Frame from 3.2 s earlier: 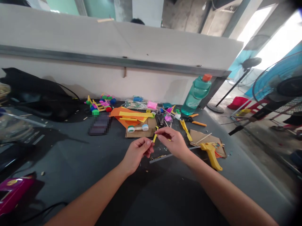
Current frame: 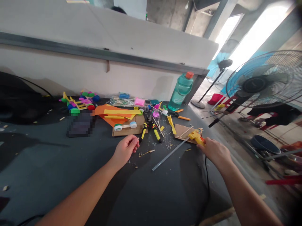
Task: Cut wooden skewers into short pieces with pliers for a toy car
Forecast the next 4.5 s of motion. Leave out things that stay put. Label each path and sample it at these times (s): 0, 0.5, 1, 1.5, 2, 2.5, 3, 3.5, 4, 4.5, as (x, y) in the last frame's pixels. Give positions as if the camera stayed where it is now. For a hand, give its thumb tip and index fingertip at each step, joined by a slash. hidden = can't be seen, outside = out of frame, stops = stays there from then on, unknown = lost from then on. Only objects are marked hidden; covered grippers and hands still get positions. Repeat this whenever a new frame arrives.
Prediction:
yellow and black cutting pliers: (150, 126) (150, 126) (154, 122) (178, 123) (163, 132) (150, 148) (150, 149) stops
short wooden skewer piece: (138, 139) (137, 138) (137, 138) (136, 137) (136, 135) (133, 134) stops
left hand: (140, 139)/(139, 144) (138, 139)/(138, 142) (137, 139)/(138, 142) (137, 138)/(137, 141) (136, 136)/(137, 138) (134, 136)/(135, 138) (134, 137)/(136, 139) (135, 138)/(136, 141) (134, 138)/(136, 137) (135, 138)/(136, 141)
right hand: (199, 144)/(204, 144) (156, 135)/(160, 131) (163, 129)/(165, 122) (186, 126)/(174, 131) (174, 154)/(161, 142) (159, 166)/(157, 151) (159, 167)/(156, 151) (159, 168)/(157, 155) (155, 167)/(156, 153) (156, 169)/(157, 160)

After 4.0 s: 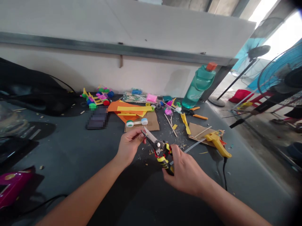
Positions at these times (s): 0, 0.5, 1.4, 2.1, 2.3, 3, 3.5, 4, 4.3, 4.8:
yellow and black cutting pliers: (161, 151) (162, 151) (161, 129) (164, 131) stops
short wooden skewer piece: (143, 132) (144, 132) (149, 137) (146, 133) (146, 133) (154, 134) (161, 144) stops
short wooden skewer piece: (174, 132) (174, 132) hidden hidden hidden (167, 139) (164, 138) stops
left hand: (146, 135)/(147, 134) (147, 135)/(147, 138) (147, 136)/(150, 139) (146, 134)/(148, 136) (148, 135)/(148, 135) (156, 139)/(156, 141) (163, 146)/(160, 147) (163, 148)/(159, 149) stops
right hand: (167, 167)/(168, 153) (168, 169)/(169, 159) (159, 136)/(171, 131) (173, 120)/(175, 121) (170, 119)/(172, 118) (167, 140)/(167, 143) (162, 144)/(165, 146) stops

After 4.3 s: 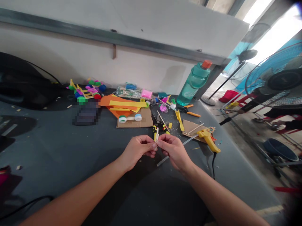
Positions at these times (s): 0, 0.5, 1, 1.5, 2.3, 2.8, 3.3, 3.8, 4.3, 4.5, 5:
short wooden skewer piece: (156, 139) (156, 140) (156, 141) (157, 140) (153, 140) (154, 139) (154, 138) (154, 139) (152, 136) (147, 130) (146, 130)
short wooden skewer piece: (158, 134) (158, 134) (159, 135) (160, 136) (190, 114) (190, 115) (190, 117) (190, 117) (190, 117) hidden hidden
long wooden skewer: (196, 129) (196, 129) (196, 129) (196, 129) (196, 129) (196, 129) (196, 129) (191, 132) (203, 110) hidden (179, 139)
left hand: (158, 144)/(154, 147) (158, 145)/(154, 147) (157, 147)/(155, 146) (157, 146)/(153, 145) (153, 143)/(151, 145) (154, 142)/(151, 145) (154, 142)/(151, 145) (153, 142)/(151, 145) (152, 140)/(151, 142) (147, 135)/(148, 137) (146, 134)/(146, 136)
right hand: (156, 140)/(159, 143) (156, 141)/(158, 143) (157, 142)/(158, 143) (157, 142)/(158, 143) (191, 113)/(192, 115) (200, 116)/(200, 115) (195, 115)/(197, 116) (193, 130)/(191, 131) (201, 112)/(201, 110) (205, 116)/(209, 115) (175, 135)/(173, 133)

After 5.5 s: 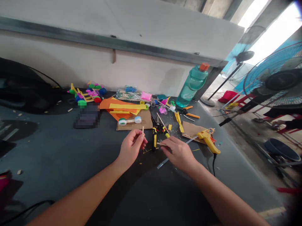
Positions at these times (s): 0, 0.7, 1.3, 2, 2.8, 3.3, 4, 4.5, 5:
yellow and black cutting pliers: (159, 129) (159, 129) (156, 126) (136, 118) (134, 115) (132, 114) (136, 118) (138, 118) (138, 118)
short wooden skewer piece: (143, 131) (141, 131) (150, 134) (130, 124) (129, 123) (126, 122) (130, 124) (132, 124) (133, 124)
long wooden skewer: (163, 145) (164, 147) (164, 148) (124, 218) (152, 147) (135, 150) (141, 190) (164, 165) (176, 165)
left hand: (144, 135)/(144, 137) (142, 133)/(144, 139) (152, 137)/(150, 143) (132, 128)/(131, 133) (130, 127)/(129, 132) (126, 126)/(127, 131) (130, 128)/(131, 133) (133, 129)/(134, 134) (133, 129)/(135, 133)
right hand: (163, 146)/(161, 146) (169, 140)/(172, 139) (167, 143)/(170, 144) (124, 215)/(121, 179) (149, 153)/(148, 146) (135, 153)/(135, 140) (142, 187)/(140, 163) (166, 170)/(161, 155) (178, 179)/(170, 166)

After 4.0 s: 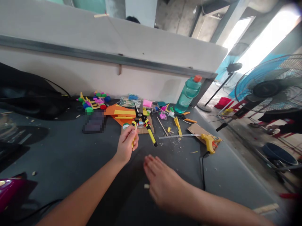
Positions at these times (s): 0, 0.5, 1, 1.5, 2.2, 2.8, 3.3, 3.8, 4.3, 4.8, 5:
yellow and black cutting pliers: (141, 122) (143, 122) (143, 122) (145, 124) (146, 124) (148, 126) (144, 123) (153, 131) (156, 136) (160, 135) (159, 133)
yellow hot glue gun: (209, 142) (209, 142) (209, 142) (209, 142) (209, 142) (208, 139) (213, 137) (208, 139) stops
short wooden skewer piece: (136, 127) (138, 127) (139, 127) (140, 129) (142, 131) (144, 132) (140, 130) (148, 136) (153, 141) stops
long wooden skewer: (147, 186) (166, 166) (177, 165) (177, 155) (162, 150) hidden hidden hidden hidden hidden hidden
left hand: (137, 130)/(137, 135) (139, 132)/(140, 136) (139, 131)/(140, 135) (140, 132)/(141, 136) (142, 133)/(142, 138) (144, 134)/(145, 138) (140, 133)/(141, 136) (148, 138)/(148, 143) (153, 141)/(152, 147) (157, 145)/(156, 153) (156, 144)/(156, 150)
right hand: (147, 184)/(144, 163) (169, 170)/(163, 156) (179, 177)/(172, 166) (177, 159)/(172, 147) (166, 152)/(160, 141) (205, 142)/(212, 147) (213, 144)/(219, 148) (206, 142)/(211, 143) (162, 149)/(165, 153) (167, 148)/(170, 152) (167, 146)/(170, 149)

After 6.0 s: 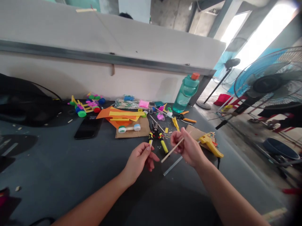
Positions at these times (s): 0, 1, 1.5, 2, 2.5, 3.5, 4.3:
short wooden skewer piece: (151, 145) (157, 149) (159, 152) (157, 155) (157, 154) stops
long wooden skewer: (174, 149) (165, 145) (165, 144) (164, 146) (164, 146) (164, 145) (166, 142)
left hand: (153, 145)/(152, 150) (156, 150)/(157, 153) (159, 153)/(160, 157) (156, 151)/(162, 158) (159, 154)/(163, 157) (159, 155)/(162, 159) (160, 158)/(163, 163)
right hand: (180, 129)/(173, 142) (165, 142)/(165, 145) (164, 144)/(163, 146) (160, 148)/(160, 151) (160, 147)/(160, 151) (160, 147)/(160, 151) (160, 150)/(157, 151)

